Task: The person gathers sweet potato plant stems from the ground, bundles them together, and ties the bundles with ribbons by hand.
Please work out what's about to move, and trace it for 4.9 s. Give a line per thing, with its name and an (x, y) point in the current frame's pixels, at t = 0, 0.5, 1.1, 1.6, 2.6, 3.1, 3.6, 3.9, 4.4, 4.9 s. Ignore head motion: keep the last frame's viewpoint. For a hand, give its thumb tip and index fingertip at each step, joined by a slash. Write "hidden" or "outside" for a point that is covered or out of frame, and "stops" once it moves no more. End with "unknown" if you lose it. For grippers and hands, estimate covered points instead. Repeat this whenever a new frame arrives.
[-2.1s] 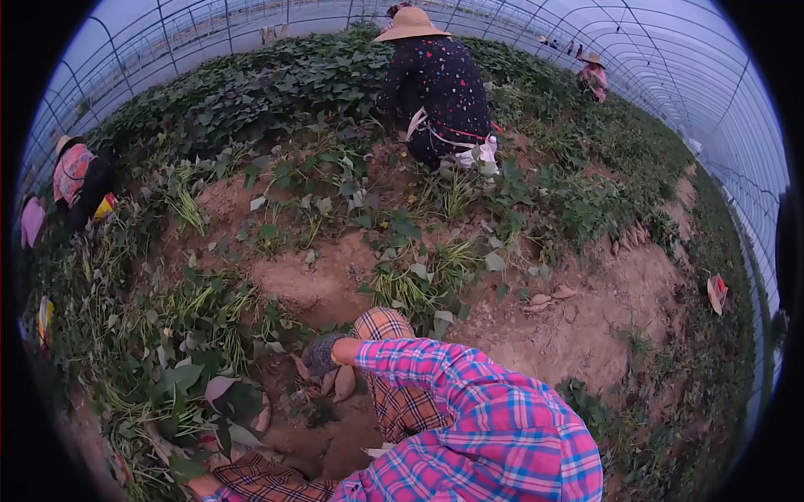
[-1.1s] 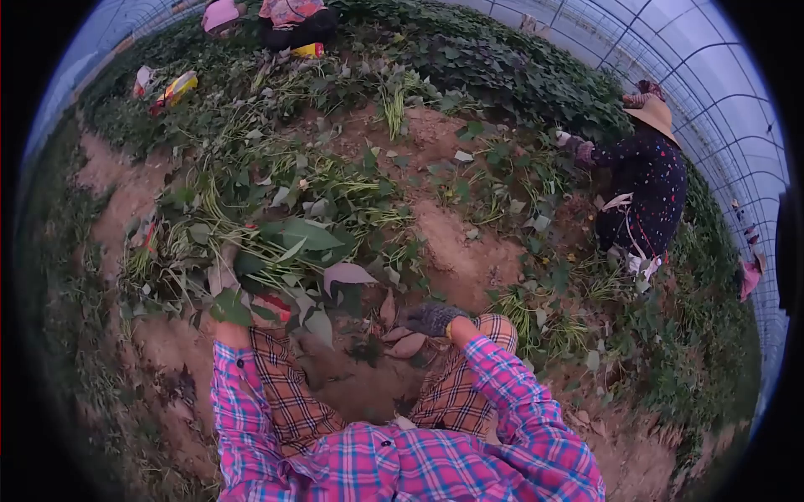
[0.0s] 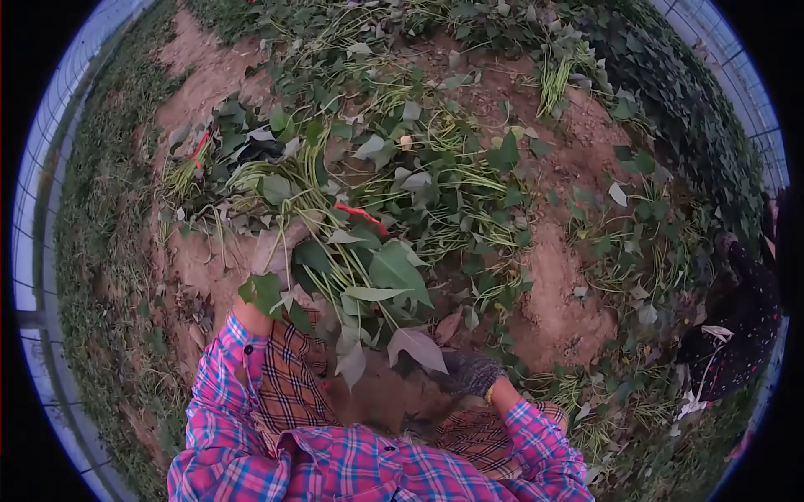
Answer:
leafy sweet potato stem bundle: (329, 241) (369, 233) (295, 331) (115, 233) (204, 36) (281, 84) (324, 75) (340, 6) (361, 56) (339, 80)
red ribbon: (362, 216) (401, 214) (333, 275) (145, 130) (226, 16) (298, 84) (327, 98) (365, 44) (425, 40) hidden
red ribbon: hidden hidden hidden hidden hidden hidden (321, 58) outside (340, 15) (326, 40)
handful of green leafy stems: hidden hidden hidden hidden hidden (311, 36) (326, 39) outside outside (351, 16)
left hand: (303, 230)/(313, 219) (361, 222)/(362, 218) (254, 294)/(285, 296) (72, 190)/(94, 189) (183, 25)/(187, 21) (257, 88)/(259, 87) (312, 71)/(315, 81) (327, 16)/(333, 24) (344, 48)/(349, 52) (340, 70)/(342, 73)
right hand: (436, 378)/(432, 363) (444, 372)/(446, 354) (450, 457)/(446, 443) (484, 478)/(478, 464) outside (319, 38)/(313, 29) (338, 31)/(336, 29) outside outside (348, 12)/(353, 13)

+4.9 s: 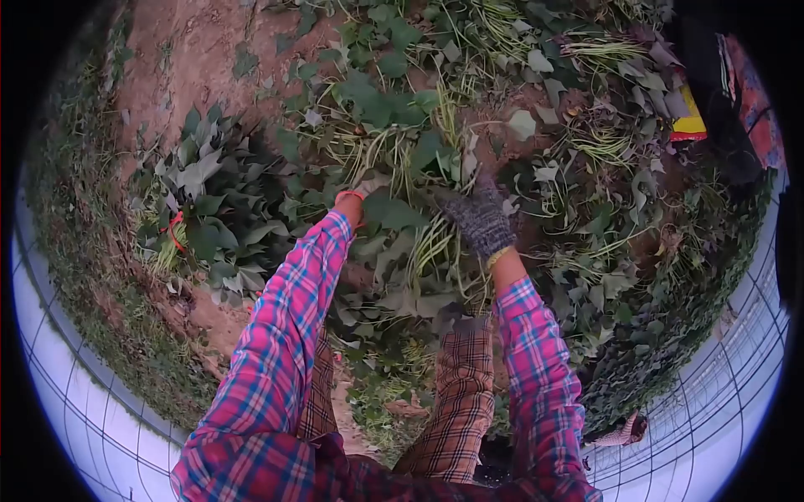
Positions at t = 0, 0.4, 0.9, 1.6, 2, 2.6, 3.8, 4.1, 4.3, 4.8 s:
leafy sweet potato stem bundle: (383, 163) (359, 158) (371, 160) (408, 172) (406, 177) (394, 187) (509, 255) (509, 255) (509, 255) (490, 243)
red ribbon: (377, 240) (362, 194) (298, 195) (378, 219) (368, 209) (342, 203) (315, 224) stops
handful of green leafy stems: (437, 232) (406, 163) hidden hidden hidden hidden hidden hidden hidden hidden
handful of green leafy stems: hidden hidden hidden (565, 306) (565, 306) (537, 326) (506, 410) (469, 358) (410, 200) (379, 178)
left hand: (388, 175)/(390, 170) (341, 206)/(345, 197) (264, 180)/(286, 160) (392, 182)/(393, 182) (390, 177)/(387, 178) (379, 173)/(378, 175) (494, 412)/(528, 413) (432, 346)/(447, 323) (401, 239)/(394, 216) (375, 223)/(375, 215)
right hand: (447, 204)/(467, 171) (405, 169)/(433, 138) (398, 170)/(429, 140) (441, 210)/(467, 192) (456, 248)/(466, 233) (548, 320)/(549, 329) (511, 412)/(492, 396) (532, 354)/(520, 339) (557, 326)/(548, 323) (440, 263)/(448, 250)

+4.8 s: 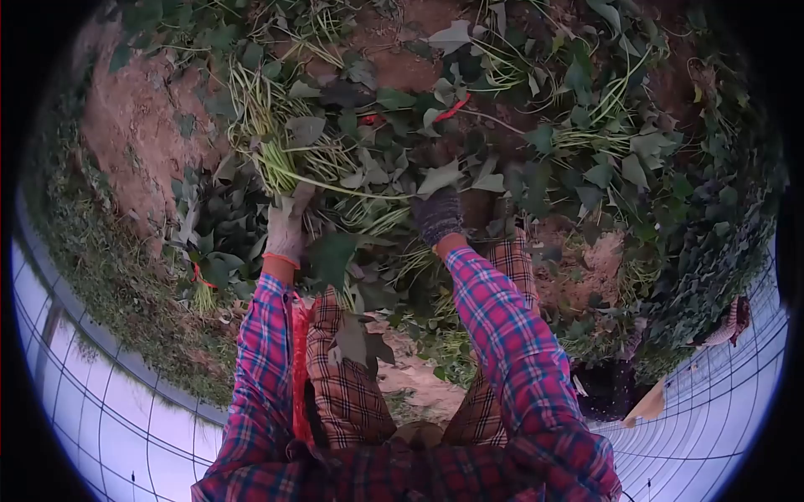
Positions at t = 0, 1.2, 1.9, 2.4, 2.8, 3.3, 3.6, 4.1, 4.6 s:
leafy sweet potato stem bundle: (320, 169) (312, 144) (322, 148) (294, 157) (265, 172) (269, 149) (287, 132) (301, 144) (260, 169)
handful of green leafy stems: (593, 136) (593, 136) (592, 135) (623, 284) (324, 130) hidden hidden hidden hidden
handful of curved green stems: outside outside outside outside outside outside outside outside (346, 127)
left hand: (299, 196)/(304, 188) (323, 159)/(300, 160) (319, 164)/(299, 165) (326, 165)/(300, 165) (306, 190)/(306, 176) (319, 167)/(310, 186) (324, 158)/(311, 168) (334, 168)/(318, 180) (296, 213)/(293, 185)
right hand: (413, 199)/(413, 182) (524, 187)/(529, 165) (609, 145)/(613, 120) (562, 269)/(541, 238) (309, 160)/(342, 146) (400, 89)/(415, 64) outside (575, 36)/outside (324, 195)/(348, 168)

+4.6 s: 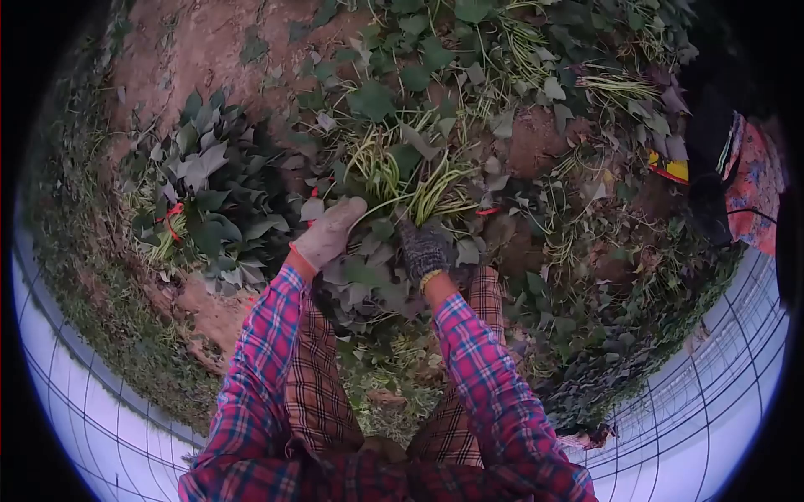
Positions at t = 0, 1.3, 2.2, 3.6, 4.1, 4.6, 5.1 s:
leafy sweet potato stem bundle: (374, 195) (399, 184) (374, 190) (383, 195) (395, 195) (385, 193) (396, 196)
red ribbon: (313, 207) (313, 207) (331, 181) (312, 228) (293, 231) stops
handful of purple-leaved stems: (624, 89) (637, 87) (433, 192) (434, 192) (411, 190) hidden hidden
left hand: (370, 246)/(368, 214) (412, 209)/(384, 181) (313, 182)/(309, 176) (322, 192)/(323, 193) (407, 225)/(372, 221) (381, 226)/(383, 221) (410, 221)/(391, 221)
right hand: (389, 238)/(411, 224) (645, 108)/(646, 81) (407, 206)/(462, 197) (407, 208)/(459, 195) (410, 241)/(402, 228) (484, 225)/(486, 210) (478, 258)/(477, 250)

